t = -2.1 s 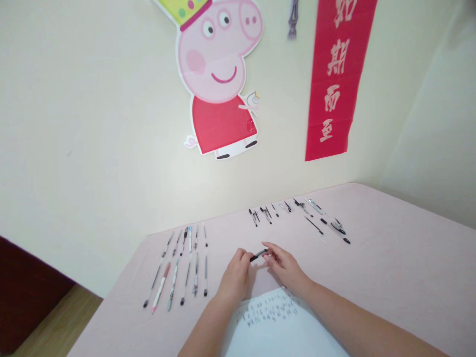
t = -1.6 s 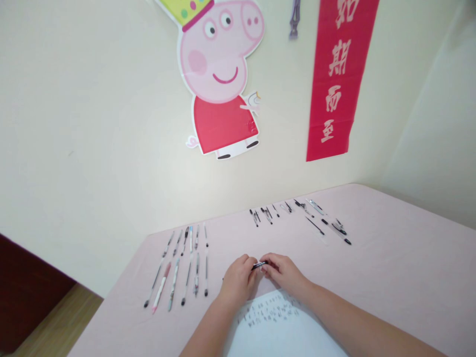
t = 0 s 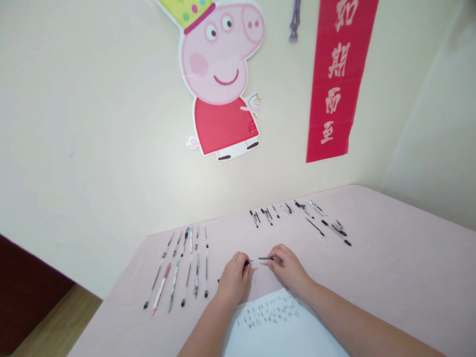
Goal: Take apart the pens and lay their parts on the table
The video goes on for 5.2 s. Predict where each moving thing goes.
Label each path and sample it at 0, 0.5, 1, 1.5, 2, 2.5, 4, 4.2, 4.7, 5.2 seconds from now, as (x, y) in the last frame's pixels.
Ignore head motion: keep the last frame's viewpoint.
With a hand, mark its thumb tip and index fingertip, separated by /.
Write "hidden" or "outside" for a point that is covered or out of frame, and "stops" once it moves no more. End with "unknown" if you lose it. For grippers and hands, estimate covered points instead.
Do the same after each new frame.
clear pen barrel with black grip: (237, 270) (240, 271) (245, 272) (246, 270) (245, 272) (246, 271) (240, 270) (240, 270) (243, 270) (230, 262)
pen cap with black clip: (266, 259) (263, 271) hidden hidden hidden hidden (266, 271) stops
black ink refill: hidden hidden hidden hidden hidden hidden hidden hidden (260, 267) (264, 253)
left hand: (247, 266)/(251, 266) (250, 270)/(256, 267) (257, 273)/(264, 271) (258, 270)/(262, 271) (258, 271)/(262, 272) (258, 270)/(261, 272) (252, 267)/(256, 266) (253, 268)/(257, 267) (255, 271)/(261, 268) (240, 262)/(247, 258)
right hand: (269, 261)/(268, 261) (266, 267)/(263, 259) (264, 266)/(260, 272) (264, 270)/(262, 269) (264, 270)/(263, 269) (265, 269)/(262, 268) (269, 263)/(265, 264) (269, 262)/(264, 261) (265, 268)/(262, 269) (276, 252)/(274, 253)

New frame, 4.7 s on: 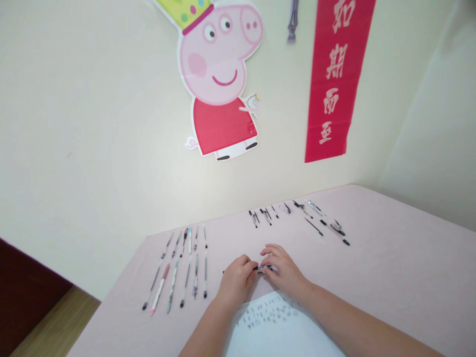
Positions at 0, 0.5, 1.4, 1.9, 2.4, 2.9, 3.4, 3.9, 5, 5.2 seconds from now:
clear pen barrel with black grip: (242, 270) (229, 262) (258, 277) (254, 276) (257, 272) (256, 274) (255, 274) (263, 259) (295, 232) (295, 232)
black ink refill: (260, 267) (263, 253) (263, 258) (260, 258) (260, 258) (258, 258) (263, 255) (266, 247) hidden hidden
left hand: (254, 271)/(260, 268) (239, 262)/(246, 258) (259, 279)/(271, 272) (246, 277)/(248, 276) (254, 274)/(255, 272) (241, 259)/(242, 258) stops
right hand: (264, 268)/(261, 269) (275, 252)/(273, 253) (276, 259)/(273, 259) (267, 269)/(267, 269) (266, 273)/(255, 264) (266, 273)/(252, 267) (272, 276)/(251, 271) (274, 263)/(259, 255) (303, 241)/(292, 229) (303, 241)/(293, 229)

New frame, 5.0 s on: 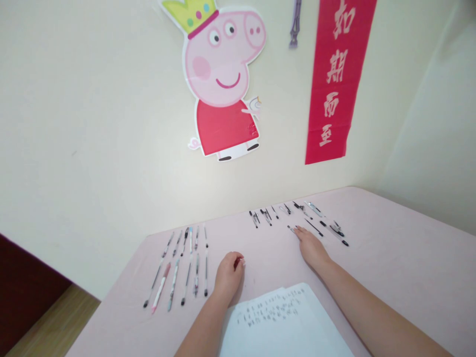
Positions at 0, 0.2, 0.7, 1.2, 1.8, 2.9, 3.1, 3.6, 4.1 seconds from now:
translucent pen barrel: (207, 276) (207, 276) (207, 276) (207, 276) (207, 276) (207, 259) (208, 259) (229, 260) (244, 273)
clear pen cap: hidden hidden hidden hidden hidden hidden hidden (234, 253) (261, 266)
black pen end plug: (206, 293) (206, 293) (206, 293) (206, 293) (206, 293) hidden hidden hidden (223, 284)
left hand: (241, 261)/(243, 260) (241, 262)/(243, 260) (241, 261)/(244, 260) (241, 262)/(244, 260) (242, 264)/(246, 262) (210, 258)/(211, 256) (212, 258)/(213, 252) (227, 260)/(230, 255) (258, 269)/(259, 273)
right hand: (303, 242)/(292, 229) (302, 241)/(293, 230) (303, 240)/(292, 229) (300, 241)/(292, 229) (263, 276)/(256, 273) (272, 277)/(258, 278) (272, 277)/(258, 278) (271, 276)/(259, 277) (264, 268)/(260, 269)

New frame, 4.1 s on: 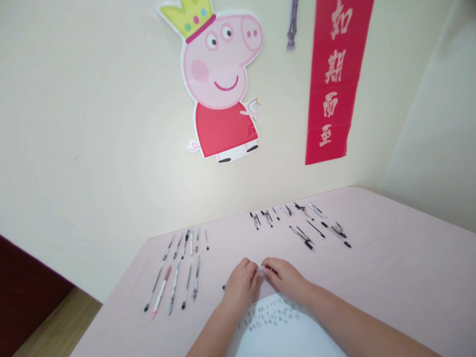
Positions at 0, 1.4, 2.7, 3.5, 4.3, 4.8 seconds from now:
translucent pen barrel: (245, 276) (235, 276) (239, 268) (252, 261) stops
black pen end plug: (224, 288) (218, 289) (251, 283) (267, 262) stops
left hand: (259, 272)/(260, 276) (246, 270)/(248, 269) (232, 249)/(238, 253) (245, 257)/(246, 255) stops
right hand: (265, 270)/(261, 272) (267, 273)/(264, 271) (266, 270)/(262, 272) (266, 260)/(272, 272) stops

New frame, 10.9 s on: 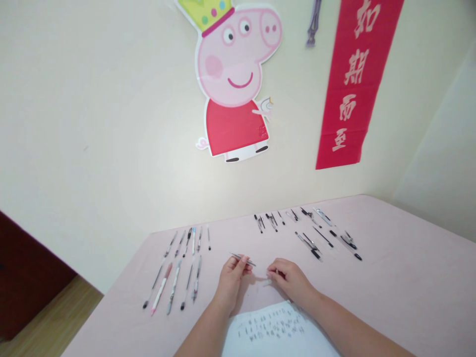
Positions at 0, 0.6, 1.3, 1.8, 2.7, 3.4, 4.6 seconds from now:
translucent pen barrel: (246, 261) (248, 260) (248, 261) (245, 261) (256, 268) (251, 269) (251, 273)
thin dark ink refill: hidden hidden hidden hidden hidden (251, 268) (265, 268)
left hand: (246, 257)/(248, 260) (254, 262)/(254, 259) (254, 263)/(252, 262) (251, 260)/(251, 262) (260, 271)/(260, 265) (254, 262)/(252, 261) (261, 270)/(255, 274)
right hand: (269, 272)/(267, 277) (268, 270)/(267, 277) (267, 275)/(266, 277) (263, 276)/(263, 275) (260, 292)/(259, 289) (259, 285)/(263, 291) (280, 268)/(277, 270)

